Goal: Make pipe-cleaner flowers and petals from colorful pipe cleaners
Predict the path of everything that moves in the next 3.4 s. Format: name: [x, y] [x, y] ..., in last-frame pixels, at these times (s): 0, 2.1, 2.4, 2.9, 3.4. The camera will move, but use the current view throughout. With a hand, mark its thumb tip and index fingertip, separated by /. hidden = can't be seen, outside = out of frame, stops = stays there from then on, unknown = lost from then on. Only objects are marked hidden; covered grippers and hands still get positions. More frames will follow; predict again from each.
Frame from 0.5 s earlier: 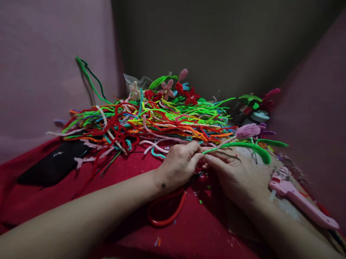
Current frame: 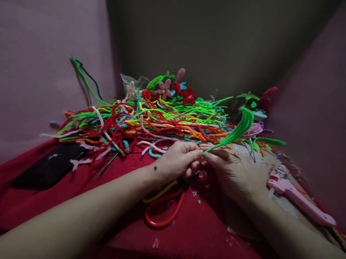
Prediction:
pink pipe-cleaner tulip with green leaf: [243, 132] [248, 132] [245, 135] [242, 150] [219, 148]
scissors with red and yellow handles: [170, 197] [170, 197] [170, 197] [170, 197] [181, 191]
left hand: [204, 154]/[200, 163] [209, 155]/[203, 165] [209, 156]/[205, 166] [199, 144]/[196, 150] [167, 197]/[169, 197]

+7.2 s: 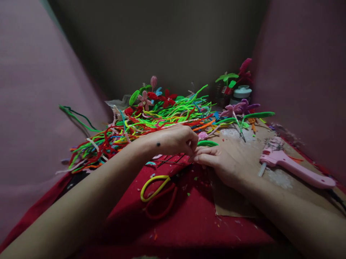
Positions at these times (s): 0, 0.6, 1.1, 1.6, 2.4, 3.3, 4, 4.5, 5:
pink pipe-cleaner tulip with green leaf: [202, 139] [200, 136] [200, 138] [201, 140] [202, 142] [200, 141] [198, 143] [201, 142] [213, 116]
left hand: [191, 154]/[192, 154] [193, 152]/[192, 148] [186, 145]/[189, 150] [194, 160]/[187, 162] [177, 160]/[180, 154] [192, 161]/[194, 161] [187, 152]/[185, 156] [184, 160]/[183, 164] [200, 156]/[196, 164]
right hand: [197, 161]/[203, 167] [194, 161]/[188, 165] [194, 162]/[188, 167] [193, 161]/[189, 167] [198, 159]/[188, 160] [195, 159]/[187, 161] [206, 152]/[201, 155] [208, 165]/[209, 168] [197, 150]/[189, 149]

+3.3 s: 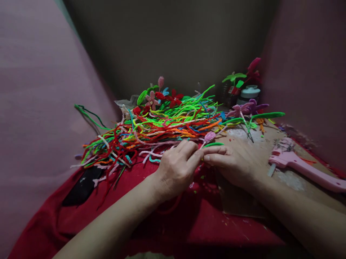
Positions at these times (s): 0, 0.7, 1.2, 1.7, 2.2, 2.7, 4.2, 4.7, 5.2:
pink pipe-cleaner tulip with green leaf: [208, 140] [206, 141] [207, 141] [222, 114] [199, 120] [189, 130] [203, 118] [193, 119] [188, 116]
bunch of purple and pink pipe-cleaner flowers: [247, 111] [247, 111] [247, 111] [247, 111] [247, 111] [247, 111] [247, 111] [246, 110] [266, 80]
left hand: [200, 159]/[202, 158] [195, 149]/[193, 154] [190, 158]/[190, 162] [208, 154]/[204, 162] [195, 139]/[187, 131] [199, 150]/[195, 147] [204, 153]/[199, 160] [196, 151]/[192, 159] [193, 147]/[192, 156]
right hand: [202, 157]/[195, 159] [214, 150]/[209, 153] [215, 164]/[216, 166] [205, 147]/[197, 147] [197, 151]/[196, 159] [193, 162]/[196, 172] [211, 136]/[205, 136] [244, 128]/[246, 129] [248, 112]/[254, 120]

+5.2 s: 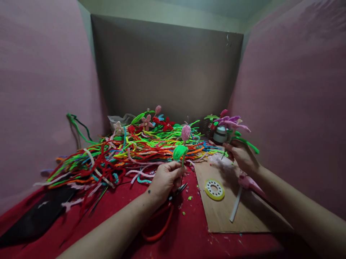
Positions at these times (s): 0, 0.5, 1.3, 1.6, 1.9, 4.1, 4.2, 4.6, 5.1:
pink pipe-cleaner tulip with green leaf: [185, 142] [177, 134] [179, 138] [177, 139] [173, 140] [194, 151] [193, 149] [193, 143] [189, 140]
bunch of purple and pink pipe-cleaner flowers: [232, 126] [201, 134] [198, 142] [195, 144] [190, 147] [185, 149] [186, 148] [197, 149] [196, 147]
left hand: [187, 167]/[185, 175] [185, 163]/[186, 163] [188, 164]/[186, 167] [188, 164]/[186, 168] [192, 165]/[188, 172] [183, 181]/[189, 178] [181, 182]/[187, 178] [189, 174]/[190, 175] unknown
right hand: [224, 144]/[228, 150] [191, 158]/[193, 165] [187, 166]/[188, 171] [185, 169]/[186, 174] [185, 173]/[188, 183] unknown

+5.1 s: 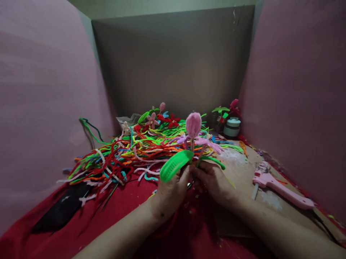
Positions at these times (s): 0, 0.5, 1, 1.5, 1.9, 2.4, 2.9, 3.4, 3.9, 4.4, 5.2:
pink pipe-cleaner tulip with green leaf: [193, 135] [196, 135] [198, 133] [200, 133] [199, 131] [201, 133] [198, 131] [195, 132] [193, 132] [197, 131] [215, 127]
bunch of purple and pink pipe-cleaner flowers: [200, 142] [201, 145] [198, 144] [197, 143] [197, 142] [198, 145] [199, 148] [199, 147] [200, 148] [200, 148] [208, 138]
right hand: [191, 168]/[191, 176] [191, 169]/[191, 179] [191, 171]/[189, 178] [192, 170]/[187, 175] [190, 172]/[188, 179] [190, 170]/[188, 180] [190, 172]/[186, 176] [189, 172]/[189, 180] [191, 171]/[188, 175] [192, 170]/[188, 173] [199, 162]/[197, 160]

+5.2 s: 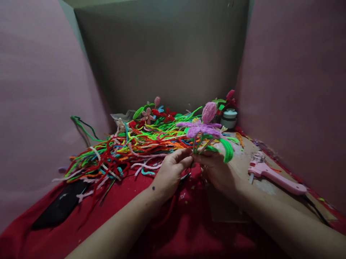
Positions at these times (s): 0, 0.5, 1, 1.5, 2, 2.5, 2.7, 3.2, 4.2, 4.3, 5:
pink pipe-cleaner tulip with green leaf: [208, 119] [202, 117] [201, 119] [199, 117] [189, 109] [172, 108] [171, 110] [171, 114] [168, 114] [166, 114] [170, 114]
bunch of purple and pink pipe-cleaner flowers: [202, 130] [199, 126] [199, 127] [200, 126] [187, 121] [171, 118] [171, 120] [169, 122] [173, 122] [173, 122] [175, 123]
yellow tape roll: hidden hidden hidden hidden hidden [218, 179] [215, 176] [214, 169] [196, 172] [196, 173] [202, 172]
left hand: [197, 158]/[198, 152] [196, 162]/[195, 147] [197, 162]/[195, 154] [200, 161]/[201, 168] [190, 155]/[192, 162] [180, 150]/[182, 156] [178, 151]/[180, 158] [179, 152]/[181, 159] [183, 154]/[185, 159] stops
right hand: [193, 154]/[191, 152] [192, 156]/[192, 163] [191, 155]/[189, 160] [195, 156]/[194, 163] [192, 158]/[188, 160] [217, 182]/[207, 171] [217, 178]/[206, 167] [215, 170]/[210, 152] [192, 170]/[186, 155] [194, 166]/[188, 154] [194, 170]/[189, 155]

